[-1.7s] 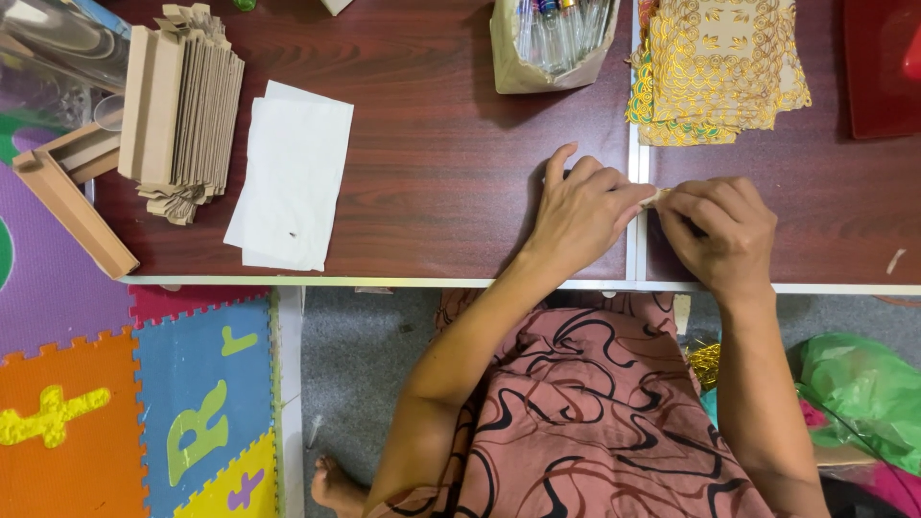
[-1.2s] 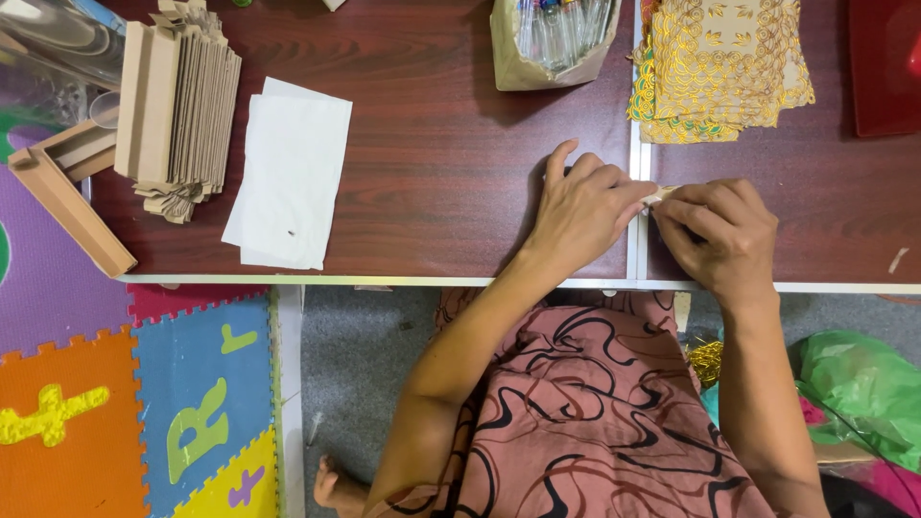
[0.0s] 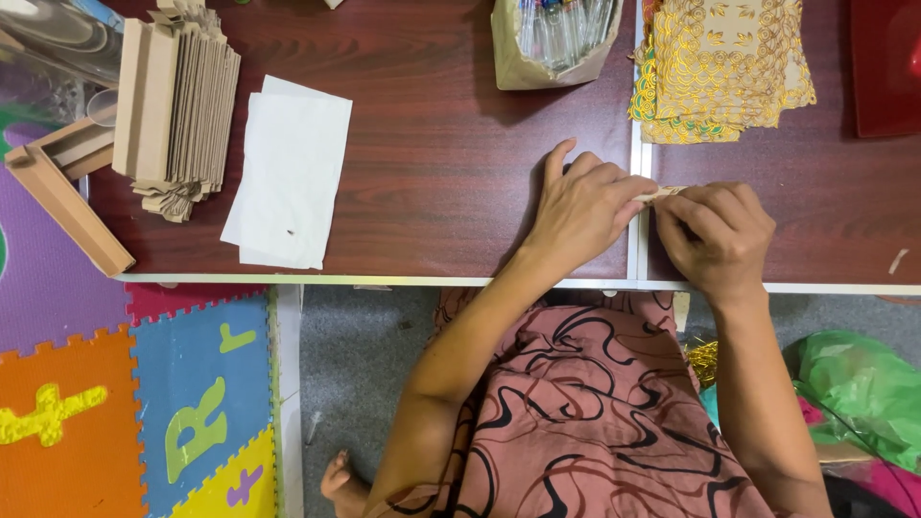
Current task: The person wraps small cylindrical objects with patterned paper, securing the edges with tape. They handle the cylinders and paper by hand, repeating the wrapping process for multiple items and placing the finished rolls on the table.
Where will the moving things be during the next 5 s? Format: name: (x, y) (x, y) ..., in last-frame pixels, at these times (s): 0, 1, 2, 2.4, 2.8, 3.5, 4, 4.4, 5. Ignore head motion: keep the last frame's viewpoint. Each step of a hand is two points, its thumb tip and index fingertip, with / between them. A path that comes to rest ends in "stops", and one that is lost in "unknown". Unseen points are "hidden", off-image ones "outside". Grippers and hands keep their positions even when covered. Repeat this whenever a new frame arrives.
roll wrapped in gold patterned paper: (658, 194) (660, 192) (655, 194) (654, 194) (650, 197) (650, 196) (660, 193) (657, 197) (640, 206)
left hand: (641, 204)/(652, 189) (639, 202)/(654, 190) (639, 202)/(655, 188) (641, 203)/(653, 191) (638, 203)/(653, 189) (641, 203)/(653, 191) (640, 204)/(651, 186) (642, 203)/(651, 188) (611, 214)/(627, 197)
right hand: (666, 191)/(667, 204) (658, 211)/(668, 202) (650, 196)/(672, 194) (655, 188)/(668, 195) (659, 190)/(671, 199) (657, 193)/(665, 201) (659, 211)/(652, 210) (665, 213)/(658, 205) (648, 220)/(662, 196)

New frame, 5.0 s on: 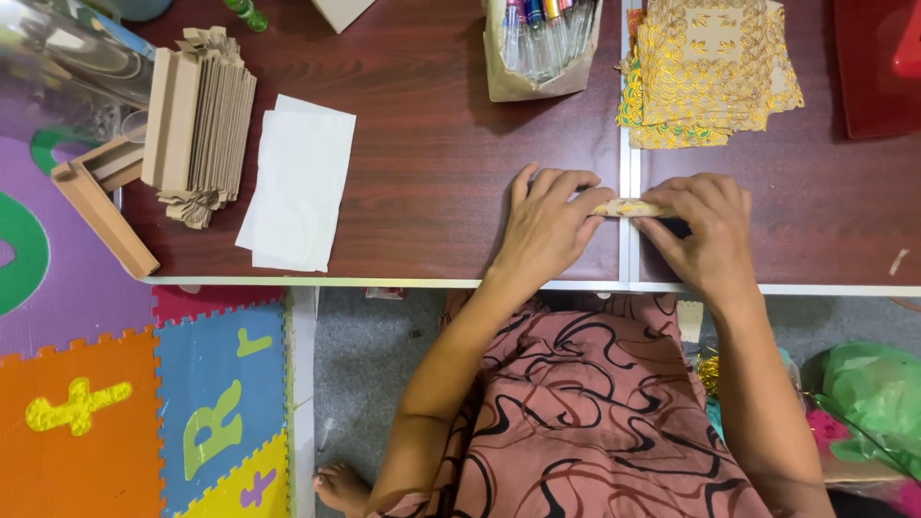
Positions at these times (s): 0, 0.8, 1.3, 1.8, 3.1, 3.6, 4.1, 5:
roll wrapped in gold patterned paper: (630, 209) (638, 206) (645, 195) outside outside outside outside hidden
gold patterned wrapping paper sheet: (711, 36) (711, 36) (711, 36) (711, 36) (711, 36) (700, 43) (705, 36) (659, 54)
left hand: (599, 216)/(613, 199) (593, 252)/(597, 206) (629, 255)/(627, 196) (609, 236)/(628, 219) (612, 232)/(626, 211) (639, 158)/(654, 133) (617, 118)/(638, 102) (613, 114)/(613, 73)
right hand: (635, 221)/(647, 198) (647, 217)/(654, 191) (654, 209)/(664, 183) outside outside (663, 75)/(680, 64) (676, 64)/(683, 61) (711, 54)/(711, 46)

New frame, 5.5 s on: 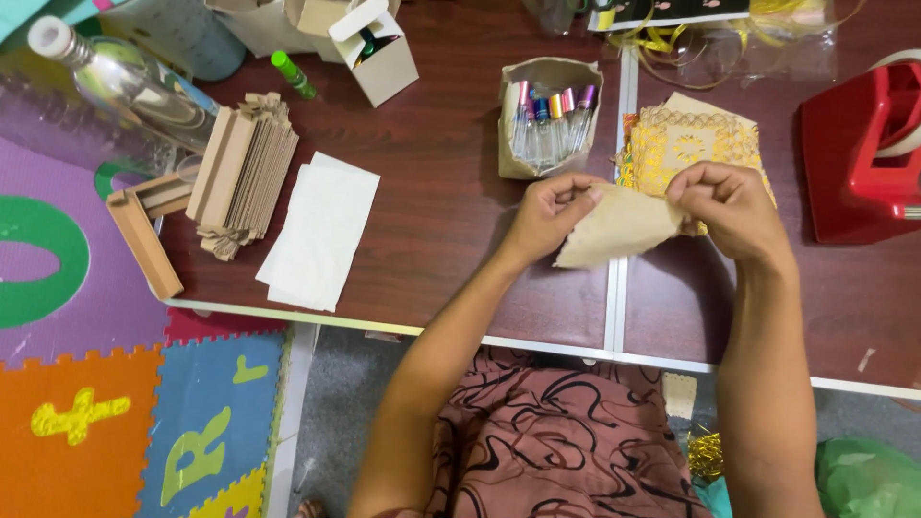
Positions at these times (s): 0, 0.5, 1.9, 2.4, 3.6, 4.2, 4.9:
gold patterned wrapping paper sheet: (619, 223) (551, 290) (605, 238) (592, 235) (602, 230) stops
glass vial with pink cap: (520, 117) (520, 117) (520, 117) (524, 114) (596, 259) stops
left hand: (598, 197)/(606, 187) (584, 246)/(585, 258) (620, 274)/(632, 231) (583, 226)/(583, 192) (569, 267)/(586, 246) (571, 270)/(584, 256) (573, 274)/(586, 257)
right hand: (674, 203)/(669, 201) (646, 206)/(639, 207) (652, 152)/(672, 119) (527, 95)/(527, 72) (591, 271)/(585, 255) (613, 272)/(610, 263) (616, 281)/(614, 271)

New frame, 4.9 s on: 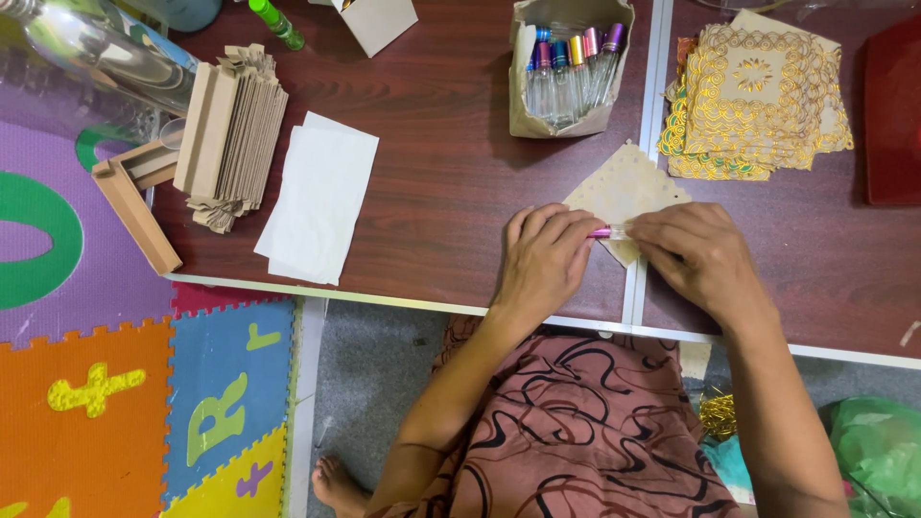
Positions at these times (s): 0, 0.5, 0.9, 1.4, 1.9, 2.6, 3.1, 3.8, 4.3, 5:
left hand: (588, 244)/(602, 225) (594, 243)/(600, 226) (594, 243)/(601, 231) (614, 243)/(620, 227) (614, 237)/(618, 233) (612, 242)/(617, 217) (616, 223)/(619, 218) (616, 212)/(619, 205) (617, 210)/(615, 201) (607, 220)/(614, 221)
right hand: (635, 251)/(633, 240) (629, 258)/(641, 256) (637, 222)/(650, 234) (630, 227)/(640, 223) (633, 245)/(640, 226) (625, 235)/(629, 215) (627, 228)/(624, 210) (625, 224)/(635, 201) (627, 219)/(635, 199) (628, 236)/(633, 220)

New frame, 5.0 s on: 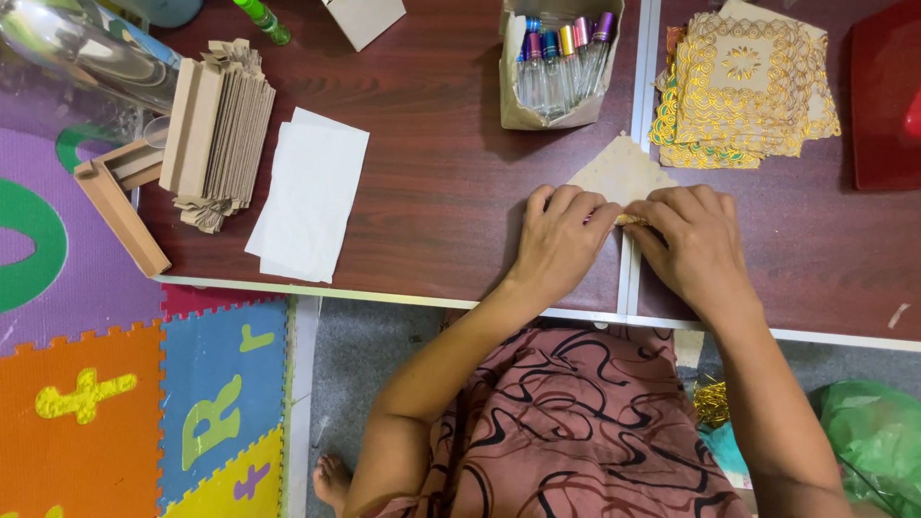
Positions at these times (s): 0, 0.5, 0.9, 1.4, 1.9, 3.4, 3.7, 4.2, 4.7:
gold patterned wrapping paper sheet: (623, 187) (622, 182) (628, 179) (630, 174) (628, 168) (603, 196) (619, 185) (626, 194) (616, 198)
left hand: (606, 211)/(612, 212) (611, 215)/(622, 198) (614, 211)/(615, 201) (617, 203)/(611, 196) (618, 200)/(618, 190) (580, 207)/(591, 183) (601, 216)/(608, 197) (609, 210)/(604, 204) (611, 211)/(614, 192)
right hand: (626, 226)/(631, 210) (631, 226)/(624, 203) (630, 220)/(635, 197) (621, 212)/(634, 201) (629, 198)/(633, 192) (620, 208)/(625, 198) (623, 207)/(629, 196) (629, 218)/(631, 209) (629, 201)/(630, 194)

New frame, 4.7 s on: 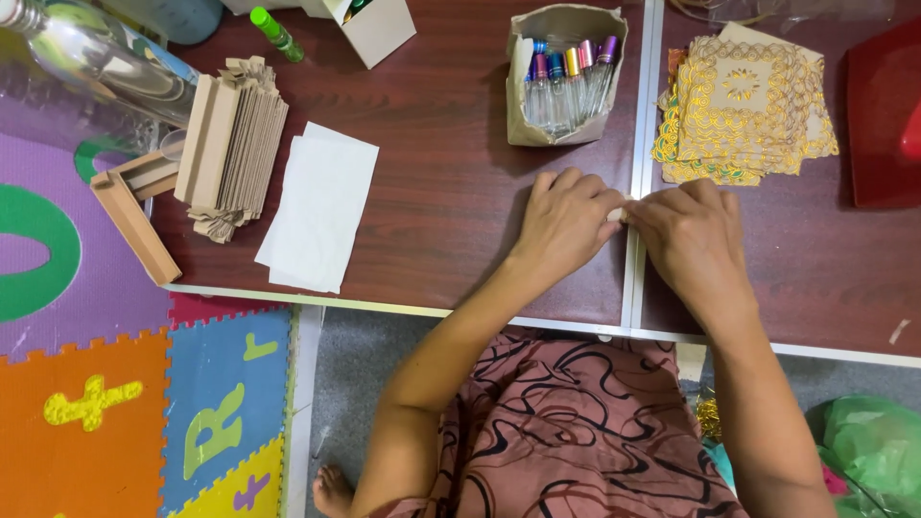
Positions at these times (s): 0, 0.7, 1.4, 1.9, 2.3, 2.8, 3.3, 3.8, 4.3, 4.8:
gold patterned wrapping paper sheet: (619, 214) (628, 205) (631, 203) (631, 204) (631, 206) (630, 214) stops
left hand: (613, 227)/(616, 208) (625, 207)/(623, 185) (625, 205)/(623, 190) (620, 202)/(623, 200) (618, 204)/(634, 176) (616, 218)/(625, 196) stops
right hand: (631, 218)/(632, 210) (637, 208)/(642, 198) (638, 208)/(641, 196) (639, 208)/(639, 195) (639, 212)/(648, 206) (638, 223)/(634, 204) (631, 221)/(637, 207) outside outside outside

